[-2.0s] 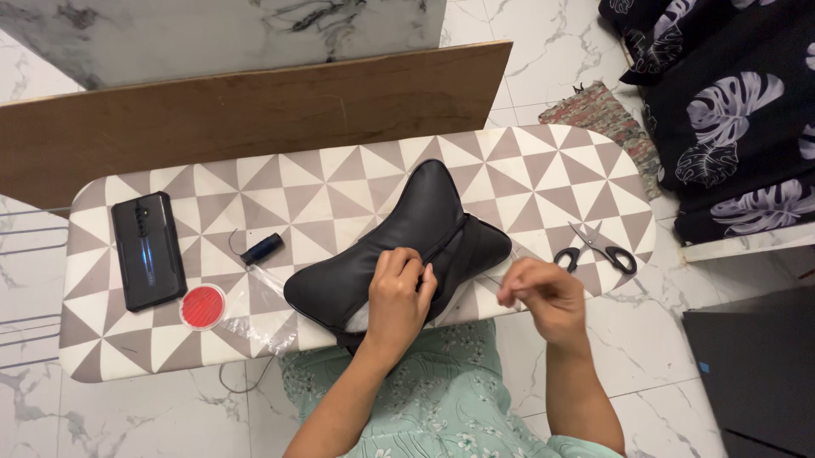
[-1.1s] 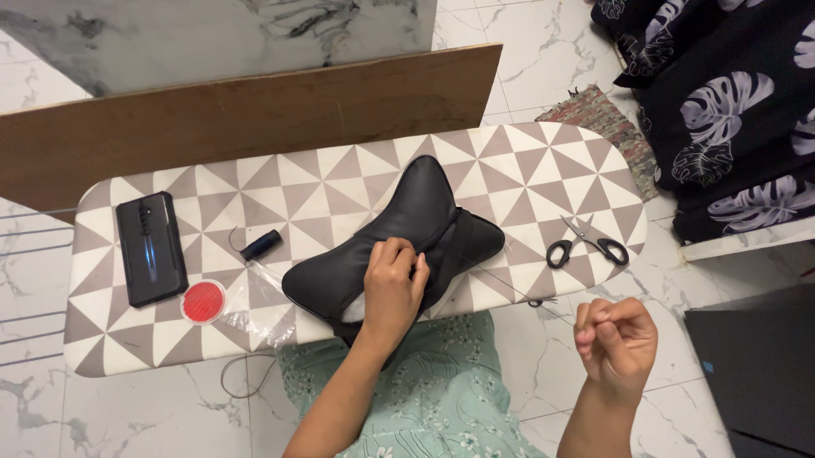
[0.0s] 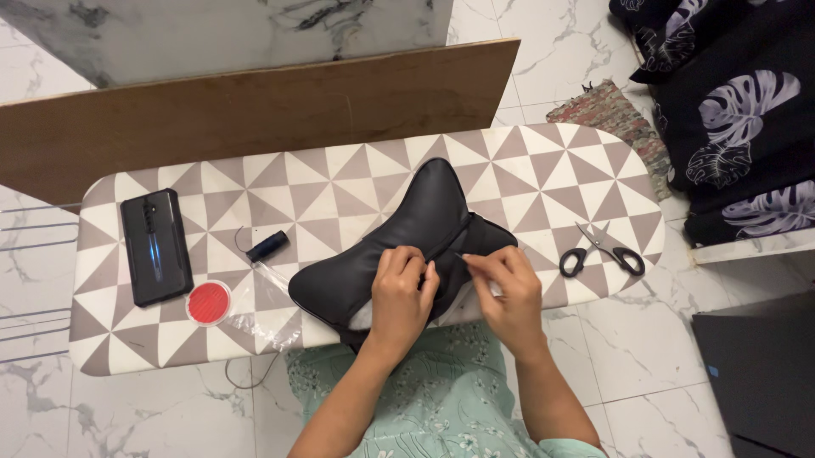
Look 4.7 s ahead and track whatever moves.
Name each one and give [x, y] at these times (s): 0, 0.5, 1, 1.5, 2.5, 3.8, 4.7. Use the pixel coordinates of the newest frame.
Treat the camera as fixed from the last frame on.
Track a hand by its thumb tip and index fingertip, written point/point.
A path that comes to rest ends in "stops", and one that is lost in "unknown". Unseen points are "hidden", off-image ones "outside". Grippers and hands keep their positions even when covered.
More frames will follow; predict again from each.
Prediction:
sewing needle with dark thread: [460, 256] [448, 252] [447, 252] [446, 252] [436, 245] [467, 222] [463, 262]
right hand: [473, 268]/[469, 256] [460, 267]/[455, 255] [457, 261]/[454, 255] [455, 258]/[452, 255] [450, 258]/[456, 257] [482, 234]/[472, 228] [478, 267]/[473, 259]

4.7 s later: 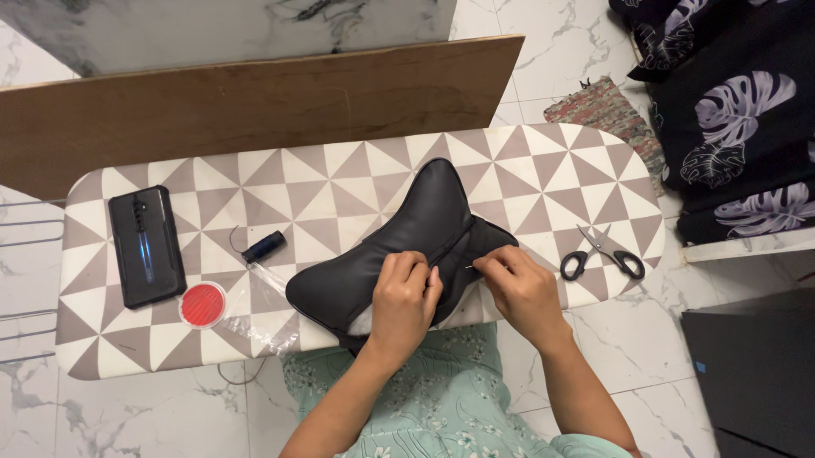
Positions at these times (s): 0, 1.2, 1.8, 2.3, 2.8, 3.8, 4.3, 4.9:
sewing needle with dark thread: [470, 266] [529, 296] [610, 321] [616, 341] [639, 297] [456, 257] [455, 258] [451, 253]
right hand: [485, 270]/[480, 263] [541, 302]/[539, 298] [632, 332]/[620, 321] [632, 346]/[624, 341] [643, 309]/[641, 301] [470, 272]/[465, 259] [465, 269]/[461, 261] [459, 264]/[456, 258]

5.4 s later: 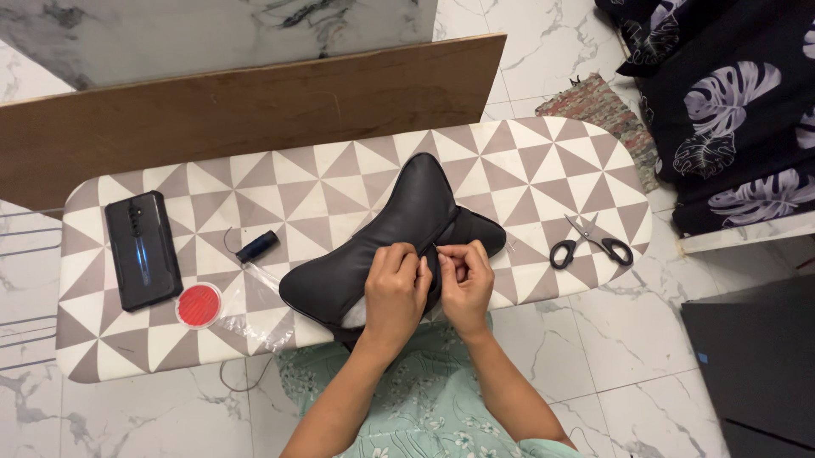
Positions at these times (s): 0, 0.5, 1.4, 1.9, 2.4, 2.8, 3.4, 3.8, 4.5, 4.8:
sewing needle with dark thread: [436, 247] [431, 248] [431, 241] hidden hidden hidden hidden hidden hidden [435, 223]
left hand: [425, 262]/[419, 262] [424, 263]/[418, 264] [425, 264]/[418, 263] [428, 268]/[423, 267] [430, 271]/[425, 269] [434, 271]/[428, 274] [438, 276]/[432, 277] [435, 272]/[429, 275] stops
right hand: [442, 254]/[441, 252] [438, 251]/[437, 250] [442, 257]/[451, 255] [427, 240]/[435, 235] [430, 238]/[438, 233] [437, 243]/[447, 238] [438, 236]/[447, 234] [435, 241]/[446, 238] [430, 247]/[429, 240] [438, 223]/[439, 222]

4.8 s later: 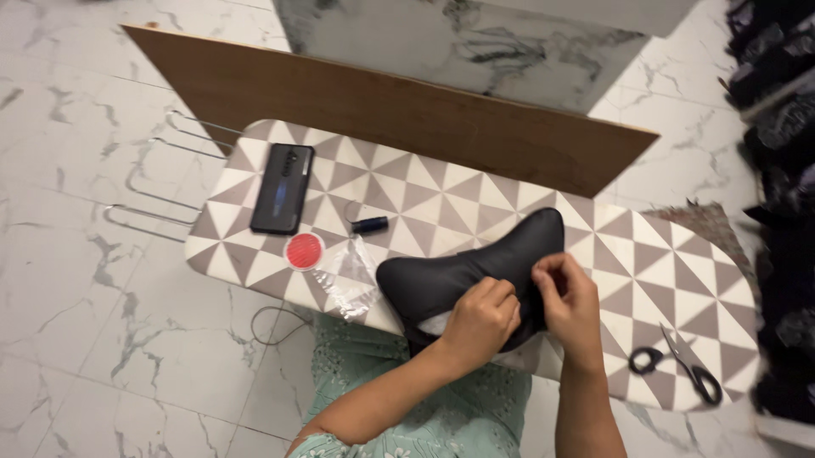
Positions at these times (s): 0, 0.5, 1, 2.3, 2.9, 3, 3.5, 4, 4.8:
sewing needle with dark thread: [535, 267] [573, 271] [541, 304] [531, 311] [529, 320] [532, 320] [541, 302] [530, 297] [527, 297]
right hand: [538, 268]/[539, 268] [599, 270]/[596, 268] [559, 312]/[555, 301] [544, 321]/[542, 313] [540, 324]/[539, 317] [545, 324]/[543, 316] [554, 312]/[553, 305] [543, 308]/[542, 299] [540, 307]/[539, 300]

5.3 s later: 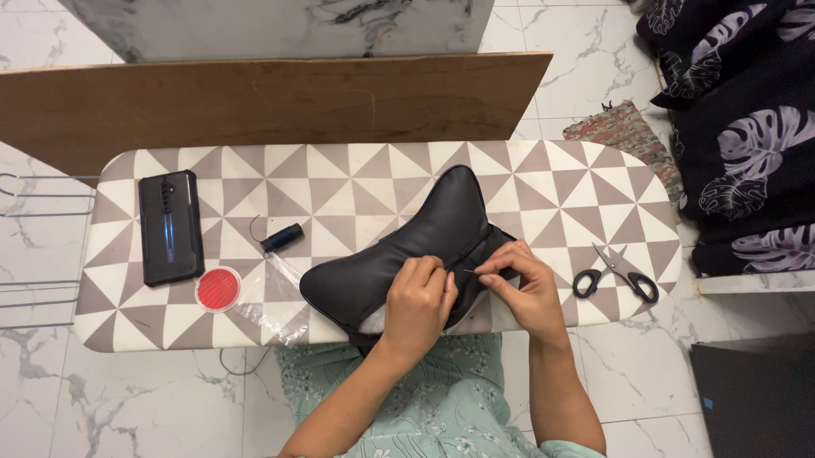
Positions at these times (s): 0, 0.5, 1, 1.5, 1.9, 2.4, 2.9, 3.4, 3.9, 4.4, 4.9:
sewing needle with dark thread: [467, 270] [476, 258] [453, 254] [522, 263] [596, 300] [602, 322] [594, 319] [509, 280] [468, 269] [466, 268] [461, 266]
right hand: [480, 280]/[481, 273] [486, 268]/[487, 260] [463, 267]/[459, 253] [557, 273]/[557, 269] [610, 307]/[605, 305] [612, 330]/[612, 327] [600, 328]/[601, 323] [522, 288]/[521, 278] [476, 277]/[475, 269] [473, 273]/[474, 272] [465, 266]/[468, 271]

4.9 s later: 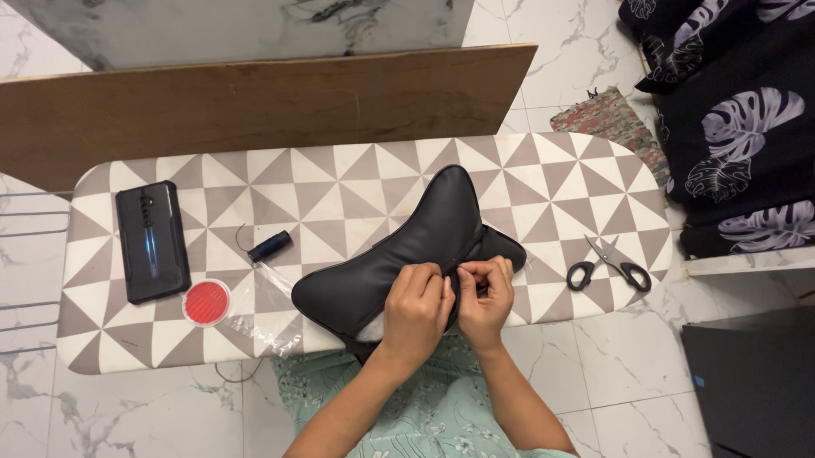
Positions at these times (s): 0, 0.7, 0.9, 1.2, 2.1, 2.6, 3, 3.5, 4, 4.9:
sewing needle with dark thread: [456, 267] [457, 264] [452, 257] [460, 254] [486, 244] [470, 267] [468, 276] [475, 298] [544, 315] [568, 352]
right hand: [460, 267]/[464, 272] [469, 277]/[474, 277] [465, 274]/[474, 266] [452, 258]/[459, 252] [500, 248]/[494, 245] [495, 274]/[482, 262] [495, 283]/[480, 270] [481, 299]/[478, 293] [559, 319]/[557, 314] [583, 347]/[572, 350]

